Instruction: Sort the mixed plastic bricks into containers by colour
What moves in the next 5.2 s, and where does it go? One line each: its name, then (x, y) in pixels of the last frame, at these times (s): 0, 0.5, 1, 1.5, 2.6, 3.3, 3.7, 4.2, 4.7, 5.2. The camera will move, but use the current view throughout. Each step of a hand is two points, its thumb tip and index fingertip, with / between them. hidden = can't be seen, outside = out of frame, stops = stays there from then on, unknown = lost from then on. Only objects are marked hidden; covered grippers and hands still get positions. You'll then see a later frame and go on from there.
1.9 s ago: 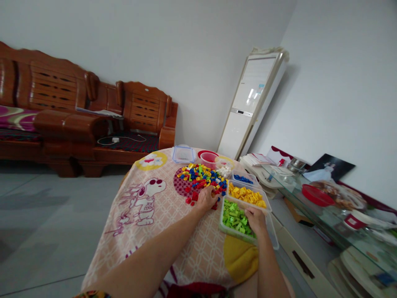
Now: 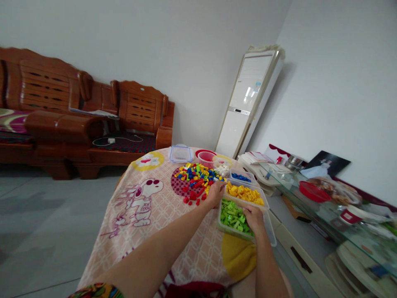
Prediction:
small yellow brick: hidden hidden hidden hidden (212, 189) (227, 186) hidden hidden hidden hidden
left hand: (222, 188)/(227, 184) (215, 193)/(218, 192) (212, 190)/(214, 190) (223, 190)/(228, 184) (213, 192)/(212, 192) (227, 188)/(228, 186) (204, 189)/(207, 189) (205, 192)/(208, 192) (212, 190)/(216, 189) (219, 191)/(223, 188)

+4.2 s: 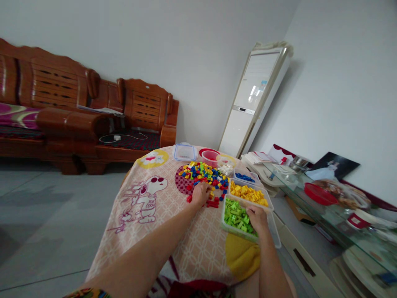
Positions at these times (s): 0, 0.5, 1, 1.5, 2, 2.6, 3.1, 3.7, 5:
left hand: (209, 191)/(211, 191) (216, 189)/(219, 188) (223, 190)/(227, 188) (213, 191)/(213, 190) (219, 188)/(222, 187) (216, 189)/(220, 186) (211, 191)/(211, 195) (211, 191)/(211, 196) (213, 192)/(213, 190)
right hand: (248, 209)/(244, 212) (248, 209)/(244, 212) (248, 208)/(244, 212) (248, 208)/(244, 213) (248, 206)/(246, 206) (244, 206)/(241, 207) (249, 209)/(249, 209) (252, 200)/(251, 197) (254, 200)/(253, 196)

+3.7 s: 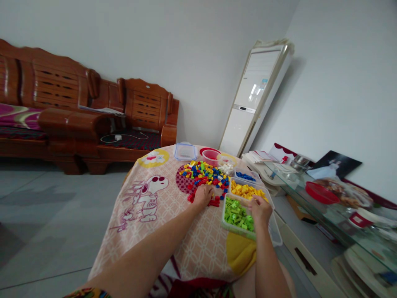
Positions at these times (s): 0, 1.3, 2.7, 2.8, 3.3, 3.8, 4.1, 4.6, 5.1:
bunch of red bricks: (200, 197) (200, 197) (200, 197) (200, 197) (200, 197) (200, 197) (207, 196) (207, 183) (205, 180)
small yellow brick: hidden hidden hidden (212, 192) (234, 185) hidden hidden hidden hidden
left hand: (212, 190)/(212, 195) (213, 191)/(214, 189) (213, 192)/(213, 192) (213, 191)/(214, 190) (234, 186)/(236, 182) (207, 201)/(206, 185) (211, 207)/(211, 188) (215, 185)/(213, 185) (224, 196)/(229, 189)
right hand: (253, 199)/(252, 196) (254, 199)/(254, 195) (251, 200)/(249, 198) (251, 201)/(249, 198) (251, 201)/(249, 198) (251, 200)/(248, 197) (252, 202)/(249, 198) (250, 202)/(247, 200) (217, 211)/(217, 201)

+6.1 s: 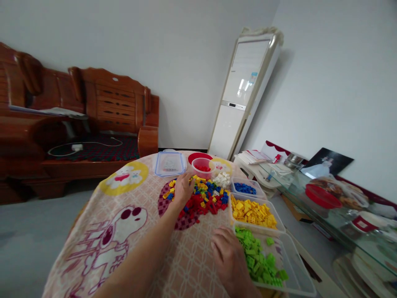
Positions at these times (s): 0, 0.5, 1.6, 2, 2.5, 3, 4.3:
small blue brick: hidden hidden (217, 190) (217, 189) (236, 183) hidden hidden
left hand: (194, 180)/(196, 176) (179, 184)/(182, 179) (183, 181)/(187, 178) stops
right hand: (218, 242)/(210, 243) (215, 188)/(215, 188) (224, 185)/(221, 185) (218, 190)/(218, 191) (232, 183)/(239, 181) (214, 185)/(214, 188) (213, 183)/(214, 184)

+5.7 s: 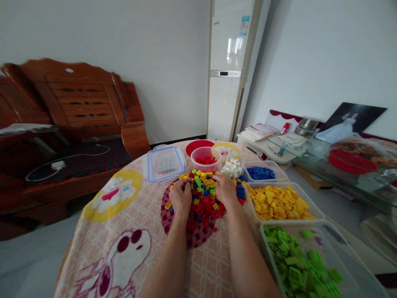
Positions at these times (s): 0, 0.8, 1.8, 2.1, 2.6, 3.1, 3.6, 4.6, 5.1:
small blue brick: (215, 180) (218, 179) (248, 171) hidden hidden hidden hidden hidden hidden
right hand: (218, 181)/(212, 178) (221, 181)/(214, 178) (244, 173)/(246, 166) (225, 178)/(226, 181) (227, 188)/(229, 189) (212, 183)/(212, 182) (232, 186)/(231, 187) (225, 185)/(228, 177) (220, 179)/(217, 173)

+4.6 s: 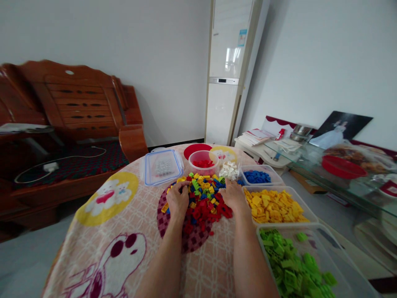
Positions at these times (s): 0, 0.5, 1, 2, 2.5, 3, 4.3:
small blue brick: hidden (216, 182) (224, 184) hidden hidden (249, 174) hidden
right hand: (222, 189)/(226, 181) (217, 183)/(214, 176) (229, 187)/(223, 183) (230, 190)/(227, 189) (230, 189)/(229, 189) (246, 177)/(251, 172) (237, 174)/(234, 171)

